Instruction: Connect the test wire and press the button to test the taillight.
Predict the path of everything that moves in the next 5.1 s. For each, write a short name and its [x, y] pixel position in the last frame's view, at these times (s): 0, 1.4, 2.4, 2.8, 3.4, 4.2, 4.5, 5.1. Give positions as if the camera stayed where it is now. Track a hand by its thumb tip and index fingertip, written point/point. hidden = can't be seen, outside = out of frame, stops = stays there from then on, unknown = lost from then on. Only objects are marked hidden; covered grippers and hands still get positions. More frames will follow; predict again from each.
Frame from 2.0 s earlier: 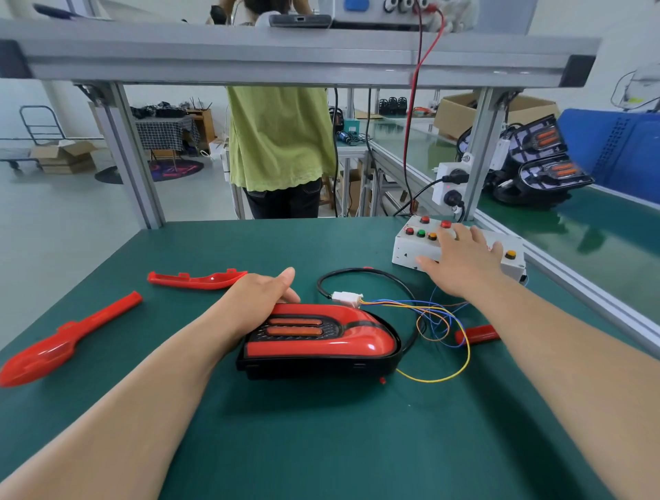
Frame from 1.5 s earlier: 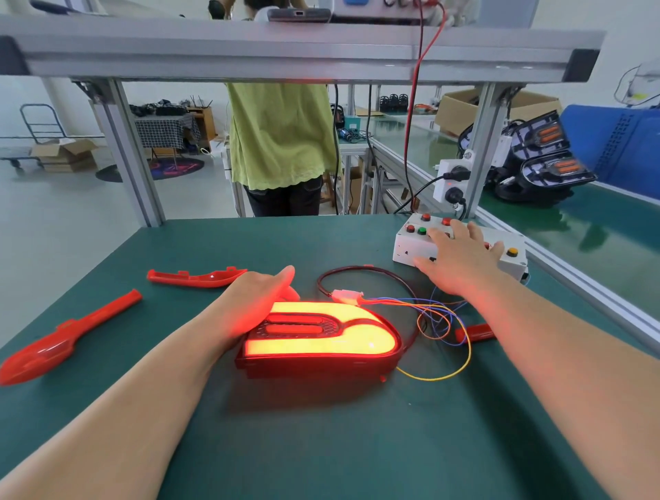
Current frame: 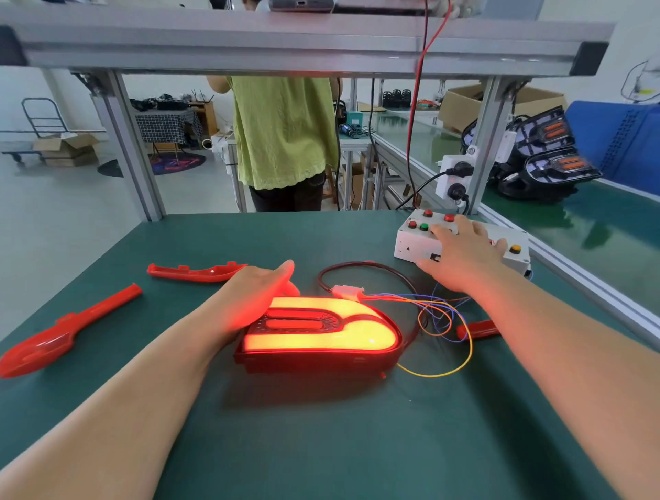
multicolored test wire with white connector: [358, 295] [358, 295] [345, 277] [338, 283] [336, 281] [338, 275] stops
left hand: [288, 259]/[302, 296] [289, 258]/[302, 296] [318, 273]/[312, 261] [327, 282]/[337, 278] [329, 284]/[338, 283] [332, 275]/[333, 274] [333, 273]/[332, 273] [331, 279]/[335, 279]
right hand: [417, 259]/[432, 225] [407, 240]/[408, 239] [338, 286]/[340, 281] [329, 289]/[334, 284] [329, 286]/[334, 286] [327, 283]/[332, 276] [329, 280]/[333, 274] [335, 286]/[337, 284]

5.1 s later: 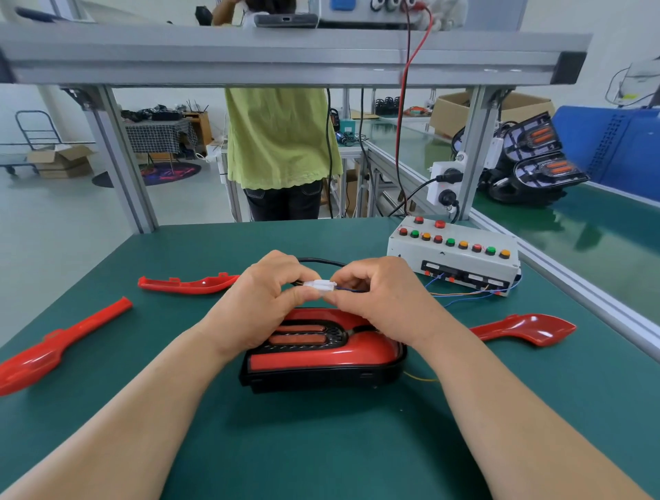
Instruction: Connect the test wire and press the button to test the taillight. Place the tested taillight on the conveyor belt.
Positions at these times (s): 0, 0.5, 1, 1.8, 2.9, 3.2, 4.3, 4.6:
red and black taillight: [323, 346] [323, 346] [323, 346] [357, 358] [340, 270] [354, 272] [330, 311] [333, 290]
multicolored test wire with white connector: [331, 286] [358, 273] [373, 279] [398, 290] stops
left hand: [321, 289]/[326, 289] [296, 281]/[297, 286] [305, 288]/[307, 290] [312, 293]/[294, 314] [266, 248]/[285, 262] [234, 236]/[255, 241] [305, 265]/[350, 296] [273, 245]/[290, 262]
right hand: [326, 296]/[327, 294] [356, 283]/[363, 279] [380, 282]/[392, 267] [398, 293]/[448, 340] [367, 248]/[343, 260] [395, 240]/[342, 260] [353, 263]/[312, 292] [365, 255]/[316, 278]

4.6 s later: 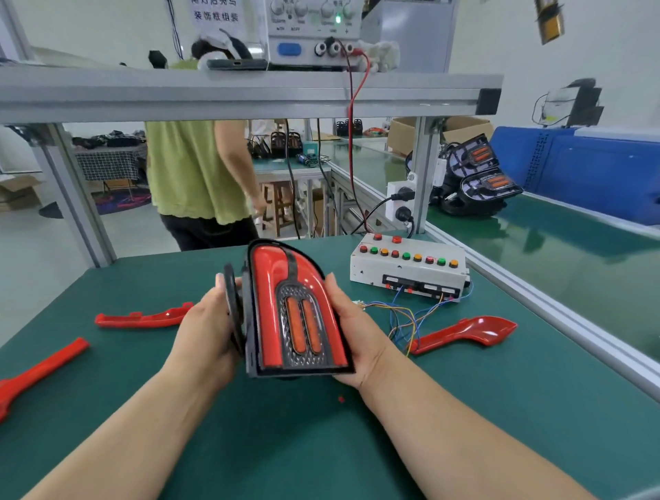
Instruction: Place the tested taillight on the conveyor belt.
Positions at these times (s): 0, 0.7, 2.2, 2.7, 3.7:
red and black taillight: [296, 311] [277, 319] [302, 306] [298, 302] [418, 276]
left hand: [235, 272]/[253, 287] [222, 272]/[232, 291] [263, 281]/[296, 304] [256, 276]/[294, 299] [368, 258]/[397, 269]
right hand: [324, 275]/[280, 301] [315, 275]/[275, 305] [336, 266]/[334, 266] [336, 273]/[320, 267] [473, 255]/[451, 254]

